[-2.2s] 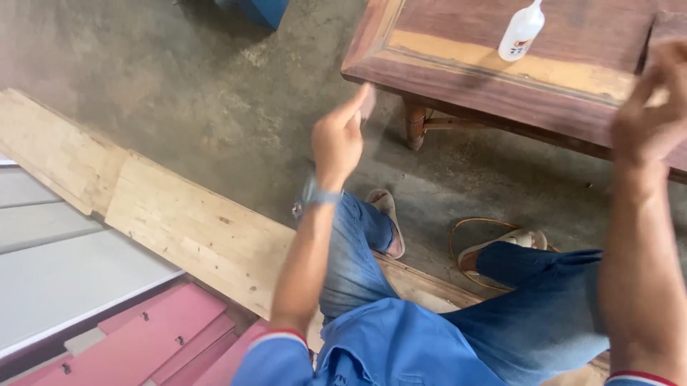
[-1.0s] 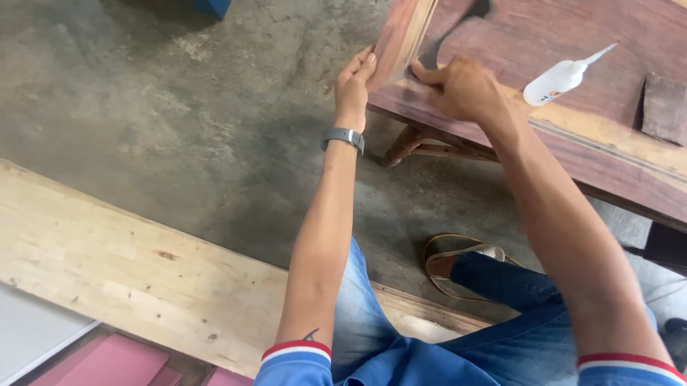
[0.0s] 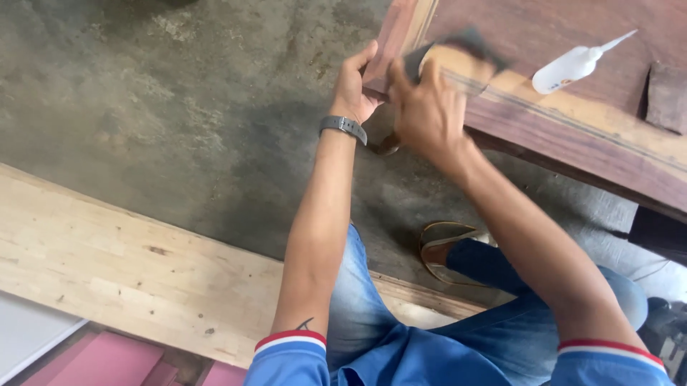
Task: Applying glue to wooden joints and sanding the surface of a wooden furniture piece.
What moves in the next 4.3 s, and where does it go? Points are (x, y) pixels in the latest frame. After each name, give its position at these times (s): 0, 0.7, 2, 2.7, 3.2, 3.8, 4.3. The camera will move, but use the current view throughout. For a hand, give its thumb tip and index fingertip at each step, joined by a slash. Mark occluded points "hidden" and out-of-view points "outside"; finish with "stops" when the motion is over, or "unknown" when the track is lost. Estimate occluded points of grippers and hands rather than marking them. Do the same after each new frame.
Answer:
dark gray sandpaper with brown backing: (445, 45) (448, 16) (464, 6) (493, 15) outside hidden hidden
left hand: (376, 42)/(391, 48) (373, 45)/(387, 47) (370, 46)/(385, 46) (372, 53)/(376, 52) (349, 78)/(349, 81) unknown
right hand: (401, 73)/(404, 54) (408, 60)/(409, 42) (417, 61)/(417, 48) (420, 72)/(417, 62) outside unknown

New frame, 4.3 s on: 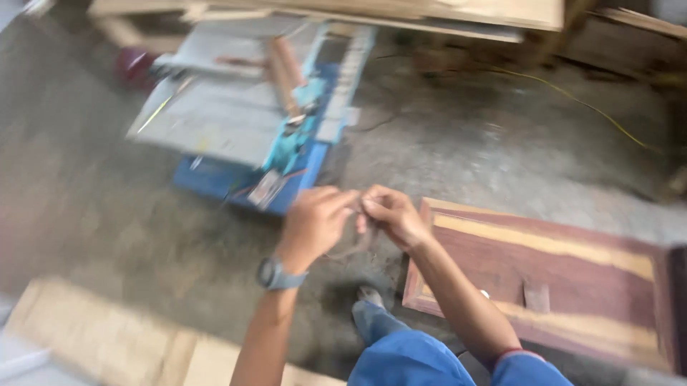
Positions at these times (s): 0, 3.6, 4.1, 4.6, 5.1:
dark gray sandpaper with brown backing: (356, 227) hidden outside outside outside
left hand: (350, 207)/(357, 198) outside outside outside outside
right hand: (365, 204)/(363, 206) outside outside outside outside

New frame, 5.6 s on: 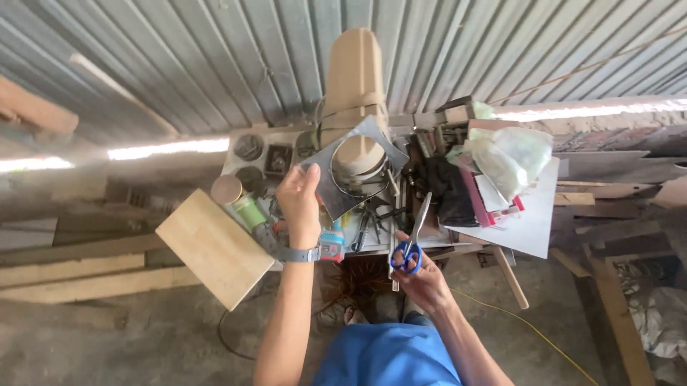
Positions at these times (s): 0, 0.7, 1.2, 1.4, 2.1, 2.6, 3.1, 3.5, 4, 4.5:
dark gray sandpaper with brown backing: (335, 177) (411, 176) (423, 179) (424, 179) (428, 180) (425, 180) (427, 173) (431, 176) (428, 168) (428, 142)
blue-handled scissors: (413, 238) (411, 209) (435, 205) (435, 204) (440, 201) (449, 190) (451, 182) (468, 178) (453, 167) (453, 190)
left hand: (315, 168)/(315, 178) (391, 166)/(381, 163) (412, 165)/(411, 171) (414, 167)/(412, 172) (422, 169)/(418, 169) (421, 167)/(419, 168) (432, 155)/(431, 157) (437, 159)/(437, 160) (436, 155)/(436, 157) (413, 118)/(415, 113)
right hand: (412, 258)/(401, 232) (396, 229)/(395, 195) (420, 224)/(421, 224) (421, 222)/(423, 222) (429, 210)/(430, 216) (437, 206)/(435, 216) (437, 191)/(444, 203) (461, 179)/(444, 178) (461, 167)/(440, 177) (464, 191)/(439, 174)

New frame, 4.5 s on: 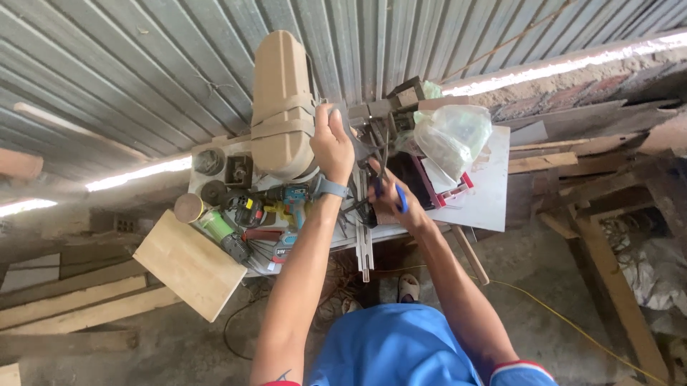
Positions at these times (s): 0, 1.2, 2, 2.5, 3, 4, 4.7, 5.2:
dark gray sandpaper with brown backing: (350, 134) (342, 119) (262, 222) (284, 300) outside outside outside outside
blue-handled scissors: (384, 177) (369, 178) (402, 218) (364, 205) (368, 198) hidden hidden hidden
left hand: (328, 112)/(332, 107) (335, 106)/(335, 103) (273, 214)/(251, 209) (285, 298)/(281, 295) outside outside outside outside
right hand: (388, 178)/(372, 162) (358, 182)/(352, 174) (387, 221)/(395, 224) (364, 206)/(371, 198) (365, 180)/(373, 165) outside outside outside

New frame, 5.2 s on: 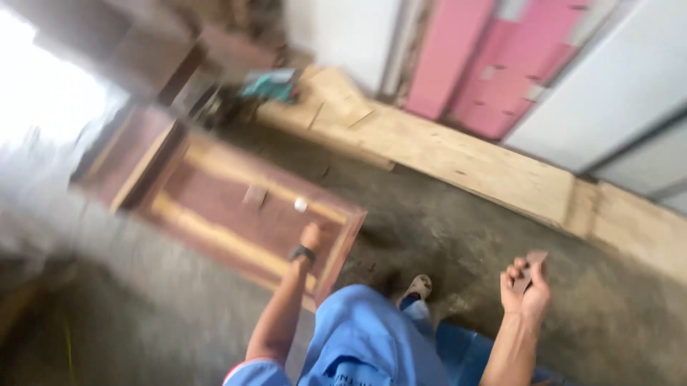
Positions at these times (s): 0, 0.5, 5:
dark gray sandpaper with brown backing: (529, 270) (403, 129) (286, 95)
left hand: (328, 232)/(330, 223) outside (340, 248)/(341, 265)
right hand: (539, 257)/(530, 256) (401, 121)/(397, 117) (276, 99)/(264, 102)

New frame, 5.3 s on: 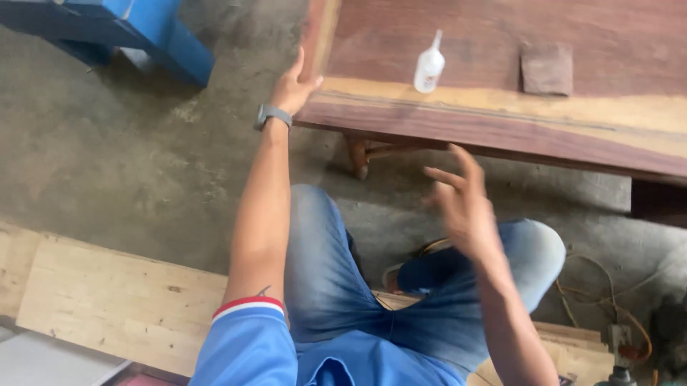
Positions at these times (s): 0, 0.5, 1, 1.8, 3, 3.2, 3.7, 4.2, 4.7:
dark gray sandpaper with brown backing: (469, 222) (338, 94) (329, 103) (328, 89) (326, 73) (332, 73) (330, 93) (332, 99) (336, 79)
left hand: (320, 77)/(298, 46) (309, 92)/(301, 67) (305, 86)/(306, 69) (295, 89)/(302, 79) (294, 93)/(302, 84) (294, 93)/(302, 85) (296, 88)/(303, 90) (291, 91)/(306, 93) (291, 91)/(305, 93)
right hand: (438, 191)/(444, 165) (334, 111)/(329, 97) (323, 127)/(316, 104) (317, 106)/(317, 92) (306, 71)/(339, 72) (317, 78)/(349, 81) (323, 90)/(341, 95) (328, 99)/(342, 102) (333, 85)/(346, 91)

